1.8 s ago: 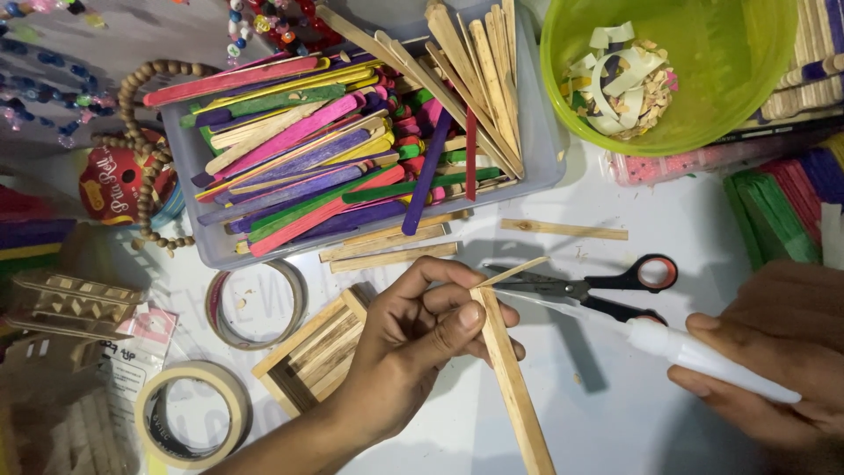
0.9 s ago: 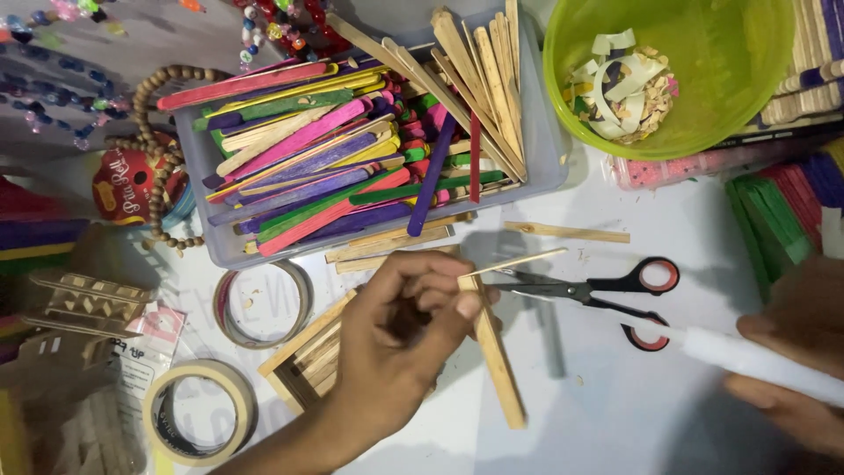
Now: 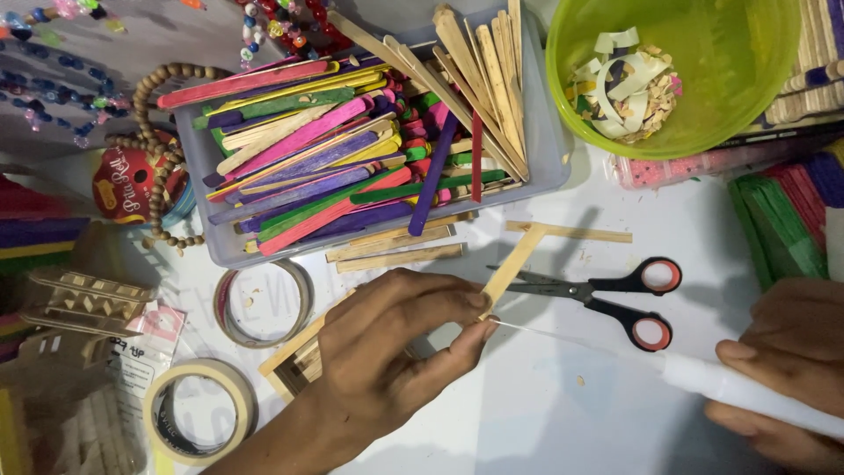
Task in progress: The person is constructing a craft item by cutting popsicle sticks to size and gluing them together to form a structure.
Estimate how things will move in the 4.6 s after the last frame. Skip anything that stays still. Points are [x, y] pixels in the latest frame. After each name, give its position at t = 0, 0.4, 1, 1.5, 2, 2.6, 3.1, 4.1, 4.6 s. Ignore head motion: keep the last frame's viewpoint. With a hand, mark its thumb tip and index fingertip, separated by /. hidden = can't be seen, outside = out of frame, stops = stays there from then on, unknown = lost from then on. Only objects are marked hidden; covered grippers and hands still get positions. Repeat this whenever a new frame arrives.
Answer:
white glue bottle with thin nozzle: [745, 392] [741, 391] [751, 371] [836, 222] [781, 152] [758, 149] stops
glued wooden stick beam: [475, 318] [475, 319] [469, 322] hidden hidden [475, 338] [461, 345] [466, 366] [482, 393]
black and red scissors: [582, 292] [582, 292] [582, 292] [582, 292] [582, 292] [582, 292] [582, 291] [618, 295] [568, 305]
short plain popsicle stick piece: [513, 267] [512, 266] [509, 266] [532, 285] [544, 306] [460, 250] [463, 266] [484, 273] [531, 318]
left hand: [494, 320]/[471, 305] [495, 322]/[470, 307] [497, 324]/[462, 302] [491, 332]/[477, 323] [493, 330]/[475, 333] [442, 279]/[420, 235] [425, 280]/[418, 227] [449, 307]/[454, 261] [481, 340]/[482, 299]
right hand: [732, 383]/[716, 334] [721, 387]/[714, 359] [734, 356]/[756, 368] [777, 234]/[755, 196] [718, 169]/[774, 180] [767, 226]/[819, 210] [658, 323]/[601, 282] [656, 344]/[640, 255] [629, 347]/[586, 267]

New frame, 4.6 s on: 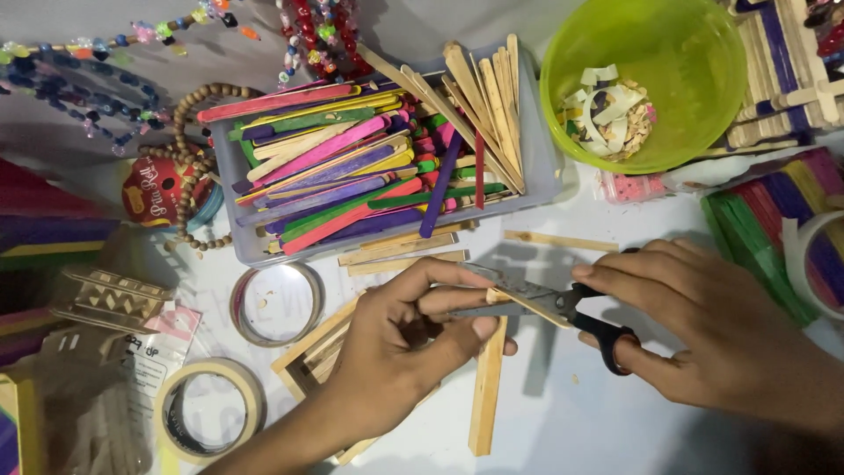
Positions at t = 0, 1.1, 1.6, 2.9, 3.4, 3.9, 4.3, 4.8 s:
glued wooden stick beam: [489, 373] [494, 395] [494, 393] [504, 405] [505, 405] [509, 416] [502, 400] [522, 392]
black and red scissors: [563, 303] [560, 315] [563, 315] [569, 325] [564, 326] [573, 341] [607, 314] [600, 300]
short plain popsicle stick piece: [531, 306] [557, 334] [557, 329] [559, 350] [559, 345] [577, 373] [475, 244] [475, 244]
left hand: [488, 326]/[488, 291] [500, 342]/[503, 313] [501, 341]/[502, 320] [508, 361]/[507, 325] [509, 361]/[509, 325] [511, 381]/[514, 344] [503, 358]/[515, 327] [496, 358]/[503, 349]
right hand: [618, 345]/[578, 270] [614, 341]/[586, 282] [615, 354]/[590, 286] [618, 343]/[595, 294] [611, 346]/[591, 296] [625, 366]/[598, 302] [624, 358]/[626, 277] [657, 338]/[626, 309]

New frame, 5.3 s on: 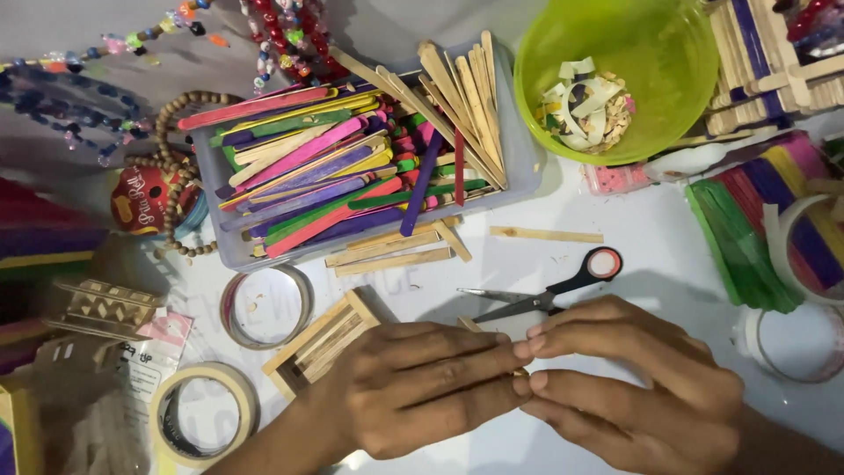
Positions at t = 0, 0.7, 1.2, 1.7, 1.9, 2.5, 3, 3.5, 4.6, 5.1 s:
glued wooden stick beam: [520, 379] [518, 373] [524, 373] [523, 379] [522, 369] [508, 343] [524, 367] [528, 385] [543, 404] [528, 411]
left hand: [496, 404]/[531, 379] [495, 383]/[503, 380] [511, 384]/[512, 361] [510, 383]/[515, 363] [513, 372]/[512, 352] [494, 347]/[513, 311] [519, 374]/[513, 352] [521, 382]/[526, 357] [527, 406]/[538, 387] [525, 402]/[533, 379]
right hand: [518, 401]/[525, 378] [529, 379]/[528, 369] [532, 386]/[532, 364] [532, 384]/[533, 365] [534, 379]/[533, 360] [518, 344]/[515, 323] [528, 384]/[539, 359] [525, 397]/[542, 369] [538, 418]/[548, 388] [547, 419]/[565, 380]

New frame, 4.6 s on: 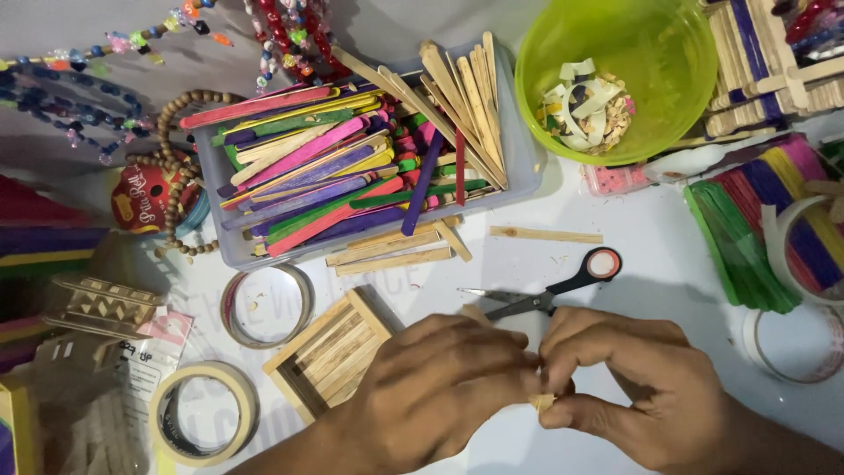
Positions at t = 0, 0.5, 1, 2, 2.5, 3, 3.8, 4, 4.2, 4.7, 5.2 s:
white glue bottle with thin nozzle: [702, 158] [702, 158] [702, 158] [702, 158] [702, 158] [702, 158] [702, 158] [702, 158] [707, 156] [730, 215] [694, 290]
glued wooden stick beam: [543, 401] [528, 409] [503, 420] [498, 429] [497, 431] [486, 427] [483, 374] [485, 360] [486, 361] [472, 370] [449, 356]
left hand: [527, 403]/[538, 384] [526, 399]/[533, 376] [534, 408]/[532, 344] [531, 399]/[539, 363] [530, 404]/[538, 366] [522, 397]/[521, 349] [492, 344]/[492, 318] [492, 339]/[487, 310] [489, 345]/[485, 317] [481, 335]/[477, 303] [462, 325]/[463, 275]
right hand: [538, 416]/[548, 386] [547, 417]/[565, 377] [546, 370]/[555, 351] [546, 385]/[550, 362] [553, 390]/[551, 369] [546, 384]/[547, 367] [732, 202]/[769, 175] [700, 193]/[761, 173] [661, 179]/[772, 221] [661, 212]/[658, 192] [652, 310]/[651, 283]

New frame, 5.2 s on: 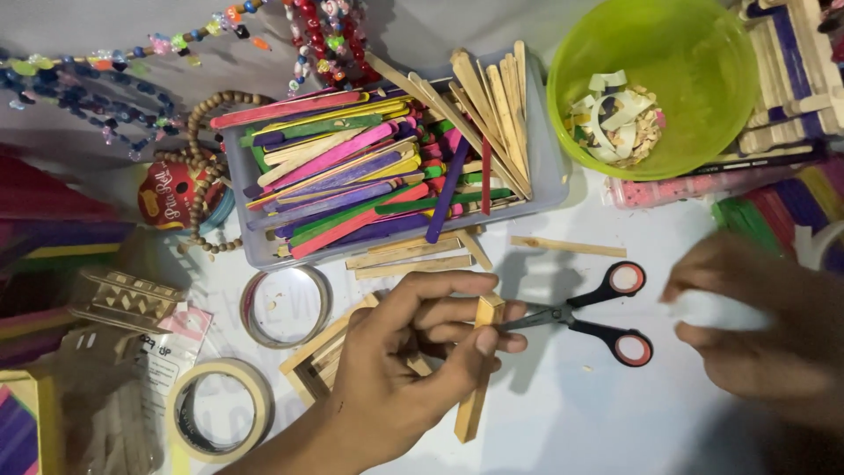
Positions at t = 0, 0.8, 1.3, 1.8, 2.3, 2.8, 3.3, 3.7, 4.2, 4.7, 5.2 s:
white glue bottle with thin nozzle: [728, 313] [758, 376] [751, 401] [750, 405] [743, 407] [741, 407] [733, 411] [719, 410] [707, 405] [698, 401] [704, 406]
left hand: [490, 339]/[491, 288] [506, 358]/[489, 307] [506, 358]/[493, 304] [503, 355]/[487, 304] [500, 352]/[483, 313] [502, 350]/[484, 292] [502, 349]/[481, 323] [501, 345]/[484, 324] stops
right hand: [679, 330]/[678, 302] [722, 371]/[749, 357] [722, 415]/[781, 409] [728, 406]/[782, 405] [722, 413]/[779, 424] [731, 373]/[785, 413] [725, 398]/[775, 430] [713, 396]/[727, 386] [702, 395]/[696, 357] [708, 390]/[693, 358] [700, 398]/[702, 365]

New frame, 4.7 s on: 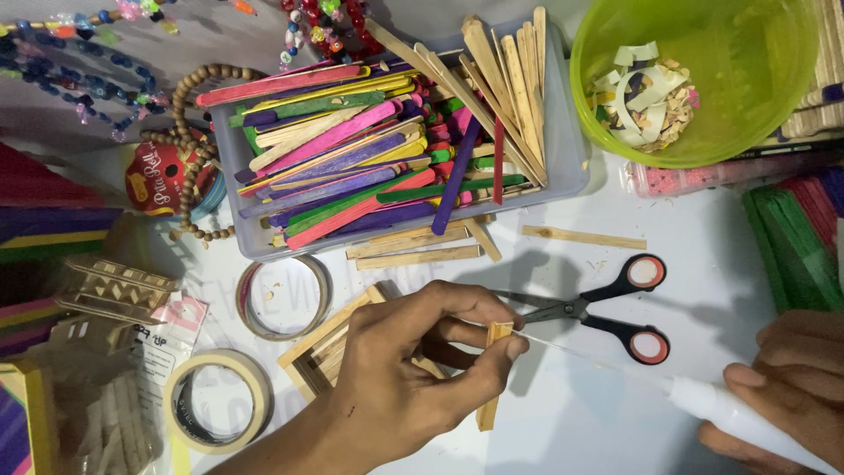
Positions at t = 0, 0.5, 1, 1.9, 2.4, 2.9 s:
white glue bottle with thin nozzle: [742, 418] [744, 420] [748, 422] [749, 423] [782, 415] hidden
glued wooden stick beam: [492, 377] [491, 377] [491, 377] [491, 377] [494, 382] [491, 396]
right hand: [735, 392]/[723, 359] [724, 398]/[730, 365] [717, 416]/[733, 366] [725, 407]/[734, 367] [783, 374]/[808, 404] unknown

